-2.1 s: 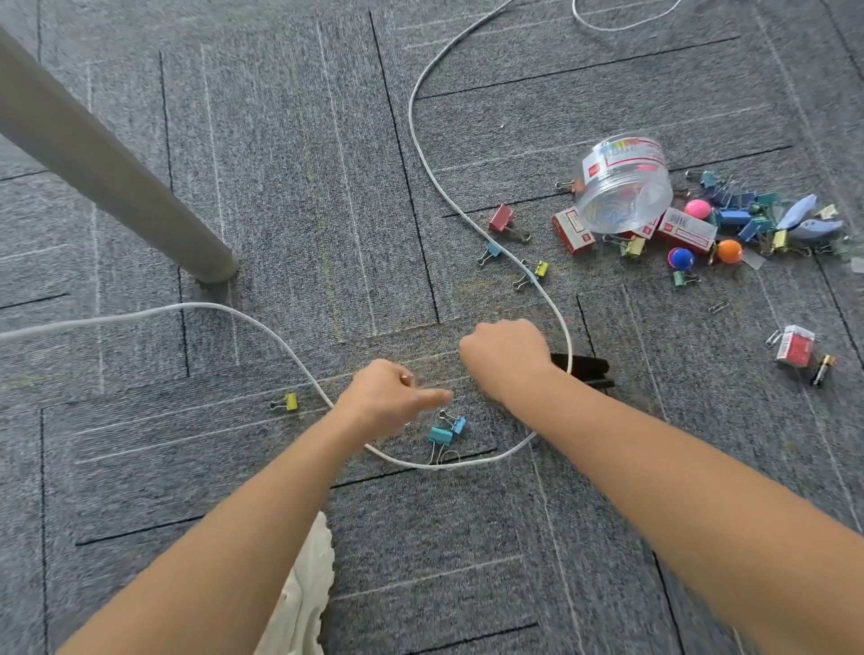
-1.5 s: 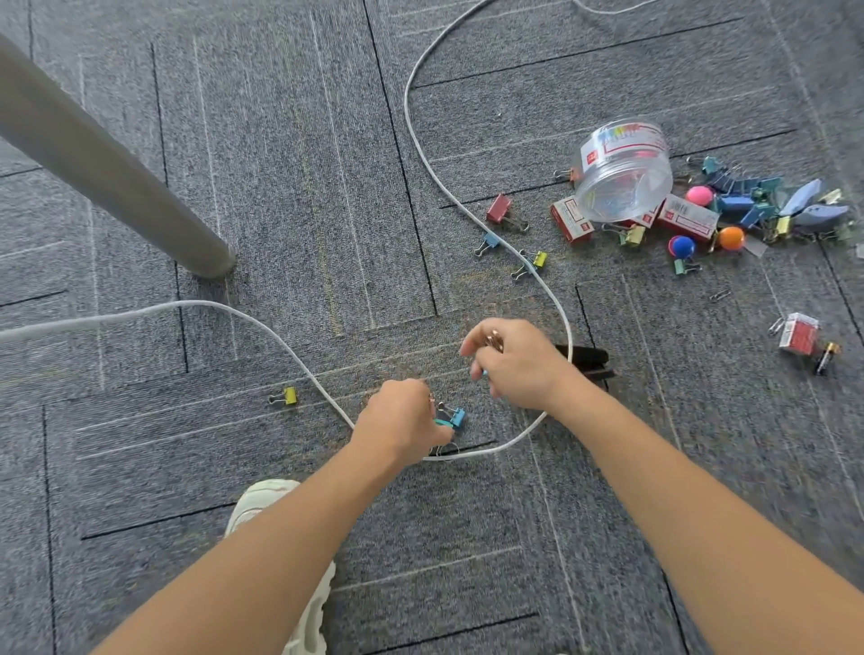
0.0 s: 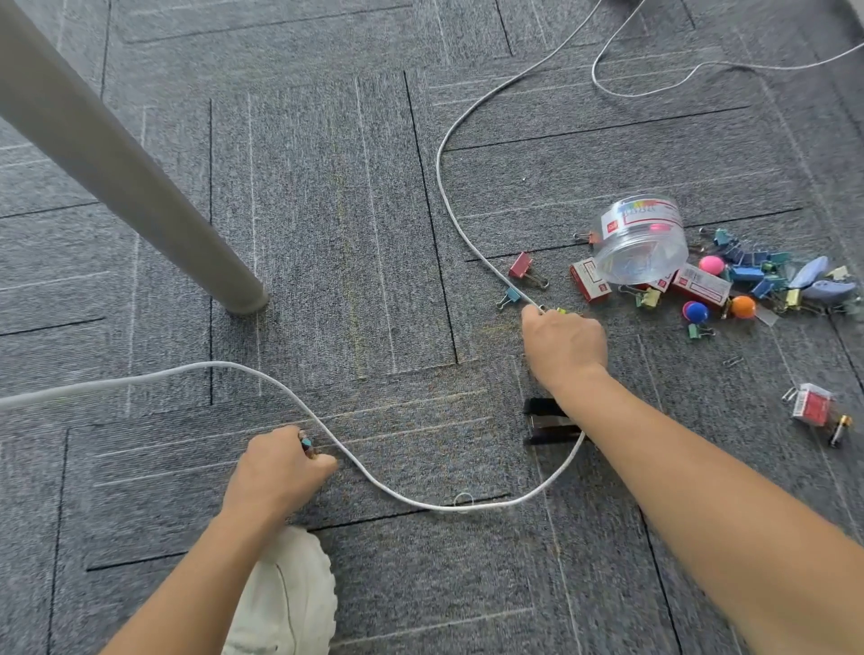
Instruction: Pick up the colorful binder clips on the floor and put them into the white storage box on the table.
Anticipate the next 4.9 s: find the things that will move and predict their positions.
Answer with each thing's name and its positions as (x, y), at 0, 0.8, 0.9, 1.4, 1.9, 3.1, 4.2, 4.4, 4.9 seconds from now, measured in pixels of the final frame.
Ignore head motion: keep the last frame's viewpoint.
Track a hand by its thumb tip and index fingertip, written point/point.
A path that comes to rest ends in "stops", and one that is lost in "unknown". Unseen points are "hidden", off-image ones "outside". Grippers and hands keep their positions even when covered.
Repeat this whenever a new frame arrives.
handful of colorful binder clips: (306, 443) (458, 385) (470, 376) (494, 297) (517, 300) hidden (565, 302) (567, 307) (566, 314)
handful of colorful binder clips: hidden hidden hidden hidden (574, 323) (616, 332) hidden hidden hidden
pink binder clip: (521, 266) (521, 266) (521, 266) (521, 266) (521, 266) hidden (587, 302) (594, 303) (594, 304)
left hand: (324, 457)/(303, 463) (476, 363)/(469, 380) (492, 349)/(480, 373) (512, 293)/(505, 304) (524, 304)/(501, 315) (539, 273)/(544, 238) (585, 293)/(574, 303) (587, 292)/(576, 304) (586, 289)/(579, 309)
right hand: (558, 326)/(539, 320) (577, 337)/(562, 342) (567, 336)/(563, 340) (574, 318)/(551, 281) (574, 329)/(588, 323) (604, 333)/(595, 327) (663, 296)/(658, 294) (671, 297)/(671, 296) (675, 304)/(683, 299)

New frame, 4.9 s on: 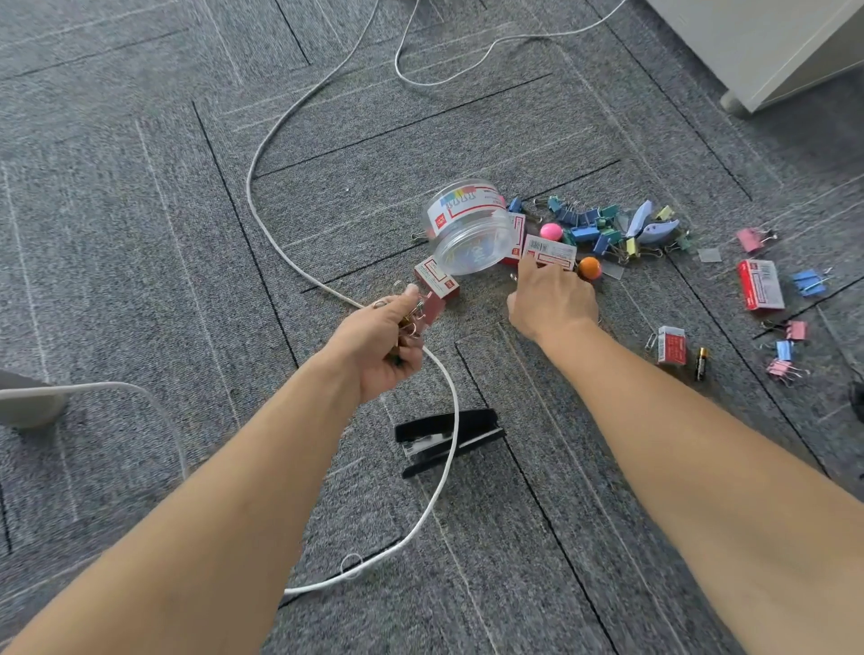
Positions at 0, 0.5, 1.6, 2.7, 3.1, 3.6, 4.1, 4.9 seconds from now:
handful of colorful binder clips: (410, 324) (409, 346) (410, 358) hidden hidden hidden hidden hidden
handful of colorful binder clips: hidden (488, 305) (520, 346) hidden hidden hidden hidden hidden
right hand: (524, 282)/(532, 275) (486, 305)/(508, 293) (508, 326)/(504, 302) unknown

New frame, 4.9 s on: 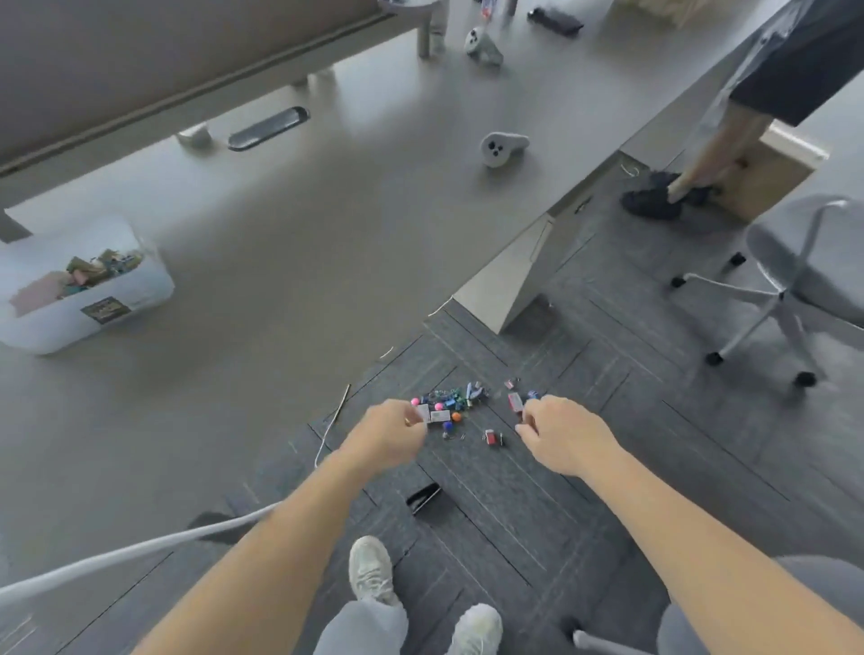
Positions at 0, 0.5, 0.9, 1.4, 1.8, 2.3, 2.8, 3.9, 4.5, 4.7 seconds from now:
pile of mostly blue binder clips: (450, 400) (450, 400) (450, 400) (450, 400) (474, 396) (469, 411) hidden (480, 418) (458, 418) (447, 420)
left hand: (418, 427)/(424, 436) (454, 430)/(456, 438) (482, 423)/(479, 420) (475, 407)/(454, 389) (487, 406)/(477, 392) (468, 416)/(463, 409) (468, 406)/(471, 402) (483, 406)/(492, 407) (457, 408)/(462, 411) (447, 409)/(451, 414)
right hand: (517, 419)/(527, 424) (532, 435)/(535, 441) (525, 427)/(532, 424) (509, 424)/(510, 417) (504, 413)/(504, 410) (486, 411)/(490, 404) (491, 409)/(497, 408) (484, 403)/(488, 408) (458, 394)/(459, 384) (463, 395)/(466, 388)

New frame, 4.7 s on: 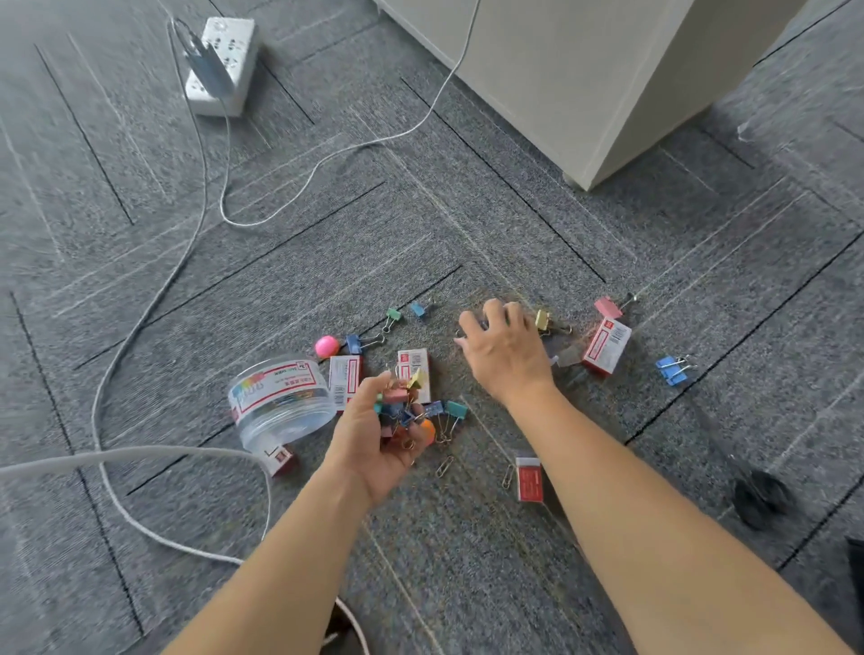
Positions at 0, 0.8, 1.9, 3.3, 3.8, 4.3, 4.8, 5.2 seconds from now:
pile of mostly blue binder clips: (398, 409) (407, 433) (442, 455) (371, 486) (365, 484) (375, 487) (314, 508) (315, 496)
left hand: (399, 376)/(410, 393) (413, 413)/(417, 411) (445, 416)/(457, 410) (361, 465)/(378, 457) (357, 440)/(370, 462) (365, 439)/(403, 439) (317, 463)/(337, 469) (313, 452)/(328, 462)
right hand: (466, 340)/(476, 323) (485, 359)/(482, 351) (433, 471)/(425, 424) (439, 414)/(425, 383) (450, 428)/(457, 417) (377, 491)/(371, 466) (387, 473)/(382, 433) (390, 447)/(383, 445)

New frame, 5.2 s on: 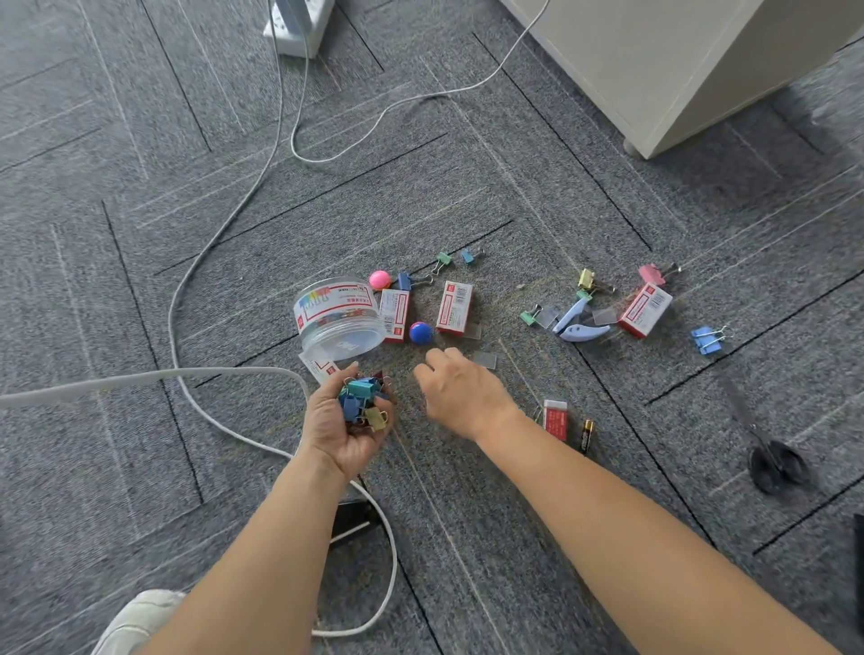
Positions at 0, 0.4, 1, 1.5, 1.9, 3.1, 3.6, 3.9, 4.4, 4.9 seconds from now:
pile of mostly blue binder clips: (362, 404) (376, 398) (416, 383) (446, 348) (486, 191) hidden hidden hidden hidden hidden
small green binder clip: hidden (402, 354) (380, 367) (361, 378) stops
left hand: (365, 364)/(375, 377) (377, 360)/(393, 365) (411, 340)/(423, 344) (408, 304)/(453, 308) (361, 22)/(479, 32) unknown
right hand: (431, 373)/(424, 372) (401, 361)/(403, 347) (476, 342)/(444, 339) (473, 317)/(438, 314) (567, 47)/(478, 49) unknown

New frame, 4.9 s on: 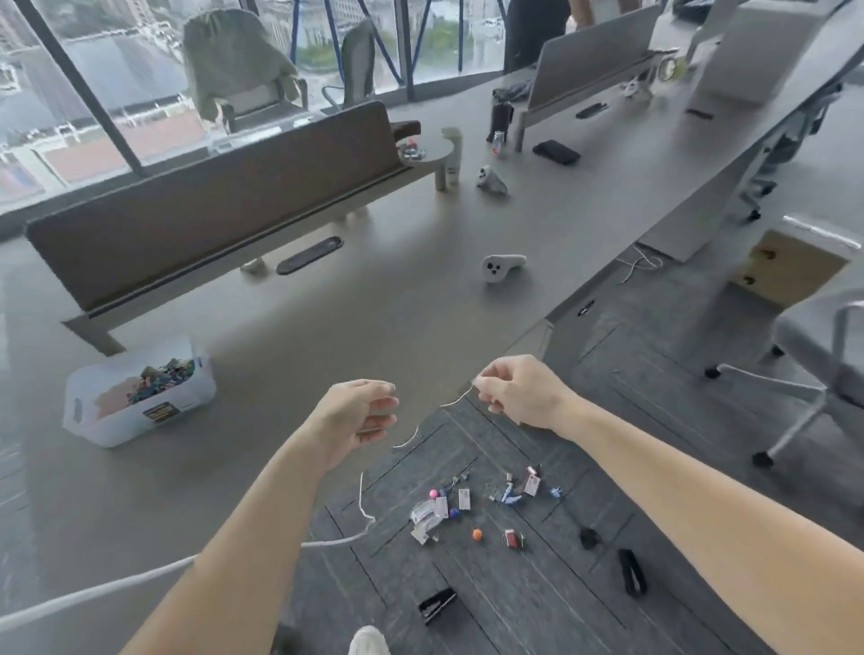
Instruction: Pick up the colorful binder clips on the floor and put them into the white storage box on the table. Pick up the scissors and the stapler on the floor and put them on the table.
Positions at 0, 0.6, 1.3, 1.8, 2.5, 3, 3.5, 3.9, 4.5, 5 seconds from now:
black-handled scissors: (586, 533) (586, 533) (586, 533) (583, 530) (575, 546) (557, 512) (533, 403) (376, 321) (168, 367) (179, 361)
black stapler: (632, 571) (632, 571) (632, 571) (632, 571) (628, 563) (615, 540) (609, 437) (477, 318) (247, 326) (226, 322)
left hand: (389, 392)/(394, 393) (427, 428)/(433, 432) (536, 505)/(538, 507) (559, 538)/(560, 538) (577, 536)/(578, 540) (572, 523)/(570, 524) (554, 418)/(541, 422) (411, 327)/(393, 333) (160, 402)/(157, 384) (179, 398)/(161, 387)
right hand: (479, 381)/(479, 394) (524, 458)/(526, 463) (592, 523)/(592, 528) (580, 540)/(586, 537) (613, 555)/(638, 550) (613, 526)/(606, 524) (603, 410)/(602, 414) (454, 289)/(461, 299) (238, 322)/(243, 314) (227, 328)/(241, 320)

